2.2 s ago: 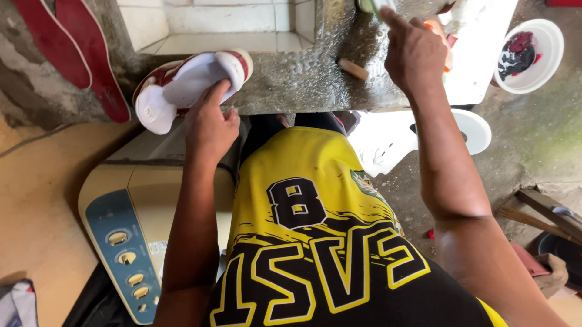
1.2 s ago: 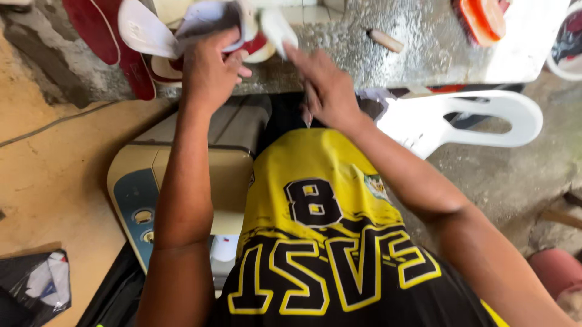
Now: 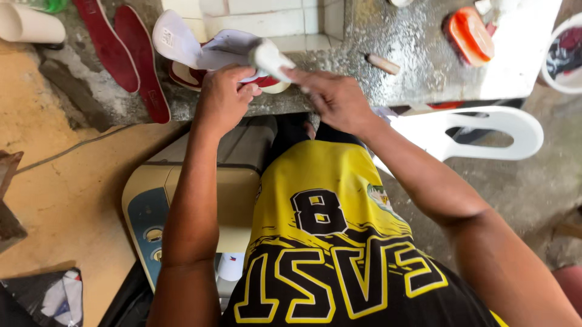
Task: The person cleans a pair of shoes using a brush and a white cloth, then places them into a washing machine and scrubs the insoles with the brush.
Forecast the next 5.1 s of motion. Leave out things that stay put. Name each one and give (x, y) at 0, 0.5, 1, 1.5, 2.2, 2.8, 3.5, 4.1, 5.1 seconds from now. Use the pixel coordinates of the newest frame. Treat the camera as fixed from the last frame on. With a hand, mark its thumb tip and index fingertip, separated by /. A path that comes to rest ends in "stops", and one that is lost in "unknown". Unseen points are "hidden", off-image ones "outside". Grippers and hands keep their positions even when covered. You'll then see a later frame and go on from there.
red and white sneaker: (223, 62) (229, 67) (226, 49) (235, 54) (226, 47) (246, 60) (222, 75) (211, 80) (216, 44)
green and white long-handled brush: (277, 65) (313, 71) (326, 34) (314, 54) outside stops
white cloth rag: hidden hidden hidden hidden (399, 140) (396, 142) (376, 157) (282, 81) (275, 87)
left hand: (253, 90)/(257, 74) (276, 103)/(263, 93) (270, 120)/(254, 84) (259, 96)/(246, 71) (232, 83)/(222, 72) (280, 101)/(247, 75) (231, 61)/(249, 60) (215, 56)/(256, 62) (229, 109)/(204, 95)
right hand: (319, 90)/(299, 67) (324, 90)/(311, 67) (333, 73)/(331, 42) (327, 73)/(330, 57) (388, 141)/(396, 137) (412, 123)/(418, 131) (380, 180)/(373, 161) (263, 56)/(271, 32) (264, 57)/(271, 45)

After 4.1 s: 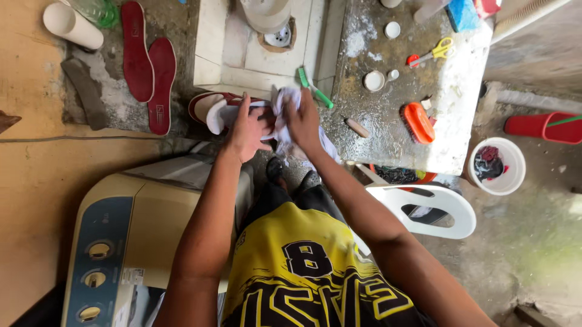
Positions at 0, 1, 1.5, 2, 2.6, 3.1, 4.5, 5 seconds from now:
red and white sneaker: (232, 113) (247, 87) (264, 61) (289, 53) (283, 105) (288, 115) (274, 103) (256, 105)
white cloth rag: (293, 123) (284, 128) (285, 139) (307, 185) (332, 143) (292, 148) (255, 111) (253, 134)
left hand: (245, 94)/(270, 110) (245, 134)/(228, 119) (223, 94)/(205, 84) (256, 43)/(261, 17) (263, 101)/(256, 102) (259, 120)/(259, 126) (231, 132)/(230, 129) (224, 138)/(221, 128)
right hand: (284, 101)/(293, 87) (282, 104)/(288, 98) (276, 148)/(273, 134) (310, 193)/(305, 185) (337, 140)/(337, 130) (299, 140)/(303, 125) (253, 139)/(254, 124) (232, 149)/(231, 131)

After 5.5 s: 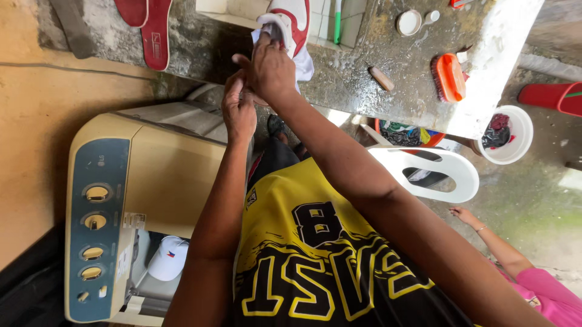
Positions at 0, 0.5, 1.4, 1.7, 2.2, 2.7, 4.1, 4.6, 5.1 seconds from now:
red and white sneaker: (284, 32) (272, 49) (292, 52) (307, 59) (309, 61) (322, 69) (339, 102) (320, 102) (311, 99)
white cloth rag: (284, 56) (264, 87) (293, 88) (398, 187) (452, 306) (414, 226) hidden hidden outside
left hand: (247, 91)/(248, 74) (254, 92)/(247, 73) (274, 96)/(271, 79) (274, 87)/(276, 75) (293, 69)/(293, 58) (294, 47)/(303, 44) (314, 89)/(322, 84) (326, 87)/(323, 86) (311, 78)/(304, 76)
right hand: (241, 57)/(264, 49) (254, 56)/(271, 48) (301, 85)/(307, 74) (406, 167)/(400, 158) (411, 257)/(410, 258) (419, 243)/(431, 246) (368, 79)/(365, 78) (395, 91)/(388, 96) (471, 112)/(467, 116)

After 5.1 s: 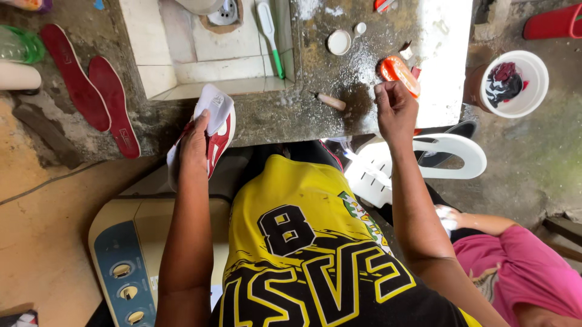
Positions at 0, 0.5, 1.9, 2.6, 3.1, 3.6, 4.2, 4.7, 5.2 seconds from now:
red and white sneaker: (207, 134) (205, 127) (203, 133) (203, 137) (208, 148) (203, 148) (195, 133) (201, 135) (198, 129)
green and white long-handled brush: (271, 40) (271, 40) hidden (345, 46) (206, 109) (208, 122) (196, 92) (199, 79) (195, 110)
left hand: (206, 111)/(209, 108) (213, 108)/(210, 100) (203, 108)/(213, 110) (204, 111)/(209, 111) (214, 120)/(213, 113) (218, 131)/(209, 113) (149, 124)/(191, 99) (163, 128)/(195, 108) (203, 115)/(204, 107)
right hand: (376, 86)/(376, 91) (320, 90)/(328, 79) unknown

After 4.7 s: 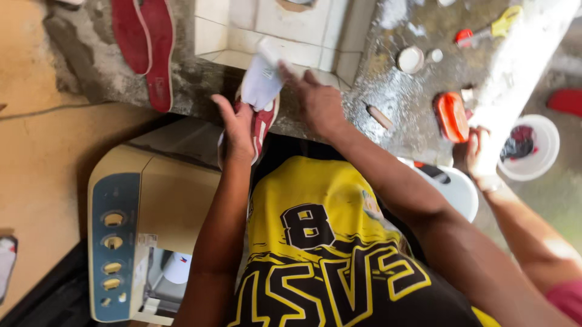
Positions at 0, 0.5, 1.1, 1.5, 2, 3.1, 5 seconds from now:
green and white long-handled brush: (276, 58) (258, 88) (244, 86) (267, 78) (271, 80) (293, 61) hidden
left hand: (221, 97)/(255, 84) (261, 94)/(260, 84) (261, 100)/(263, 93) (260, 106)/(261, 96) (258, 103)/(261, 96) (260, 90)/(261, 86) (255, 89)/(260, 94)
right hand: (299, 106)/(277, 71) (286, 114)/(263, 81) (289, 105)/(265, 83) (291, 103)/(276, 77) (293, 101)/(281, 72) (315, 75)/(296, 56) (303, 11)/outside

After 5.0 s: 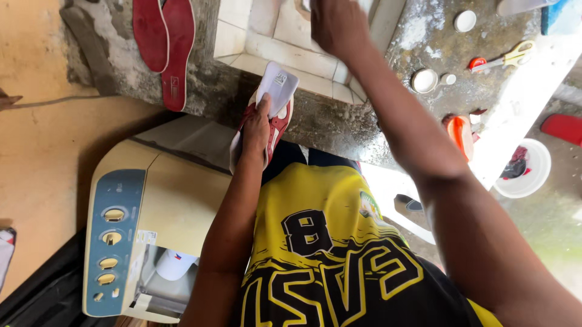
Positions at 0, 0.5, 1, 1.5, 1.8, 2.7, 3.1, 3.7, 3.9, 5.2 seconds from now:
green and white long-handled brush: hidden (262, 94) (262, 62) (257, 89) (254, 88) (287, 42) (299, 51) (274, 59) (269, 61) (277, 62)
left hand: (265, 98)/(268, 103) (266, 109)/(267, 102) (275, 110)/(272, 98) (276, 112)/(273, 95) (276, 112)/(274, 95) (278, 117)/(275, 102) (272, 103)/(269, 95) (271, 96)/(273, 101) (269, 94)/(271, 100) (273, 100)/(277, 98)
right hand: (314, 28)/(304, 6) (294, 113)/(270, 80) (289, 101)/(270, 72) (288, 120)/(267, 89) (280, 122)/(265, 92) (303, 76)/(293, 44) (317, 80)/(305, 51) (321, 24)/outside (305, 92)/(285, 60) (297, 95)/(285, 64)

